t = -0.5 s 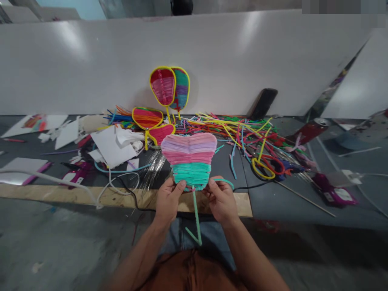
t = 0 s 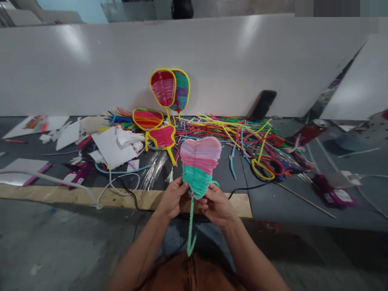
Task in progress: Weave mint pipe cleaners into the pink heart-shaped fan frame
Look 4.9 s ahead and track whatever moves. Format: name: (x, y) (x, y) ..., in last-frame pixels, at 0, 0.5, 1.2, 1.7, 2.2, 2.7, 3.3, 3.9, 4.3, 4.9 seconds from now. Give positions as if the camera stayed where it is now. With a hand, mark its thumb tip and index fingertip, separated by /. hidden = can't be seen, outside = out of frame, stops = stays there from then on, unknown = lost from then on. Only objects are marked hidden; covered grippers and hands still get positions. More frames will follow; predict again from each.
pink and mint heart-shaped fan: (199, 164) (206, 172) (205, 158) (200, 156) (196, 157) (195, 159) (183, 156) (180, 156) (187, 159) (191, 163)
mint pipe cleaner: (212, 184) (213, 186) (215, 185) (207, 185) (205, 185) (207, 185) (198, 182) (197, 182) (199, 186) (200, 189)
left hand: (191, 183)/(191, 180) (199, 191)/(201, 190) (197, 184)/(198, 184) (194, 182)/(195, 180) (196, 182)/(196, 180) (200, 184)/(198, 180) (190, 179)/(189, 178) (189, 180)/(188, 179) (193, 184)/(193, 180) (194, 185)/(194, 182)
right hand: (203, 191)/(203, 189) (202, 194)/(201, 192) (207, 183)/(207, 183) (208, 183)/(208, 183) (206, 184)/(210, 183) (204, 184)/(212, 177) (213, 186)/(208, 180) (201, 186)/(201, 179) (205, 182)/(206, 182) (208, 180)/(209, 184)

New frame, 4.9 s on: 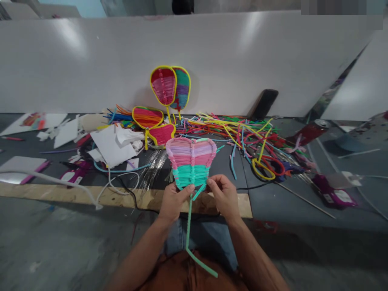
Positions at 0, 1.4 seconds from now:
right hand: (208, 179)/(209, 184) (209, 193)/(206, 193)

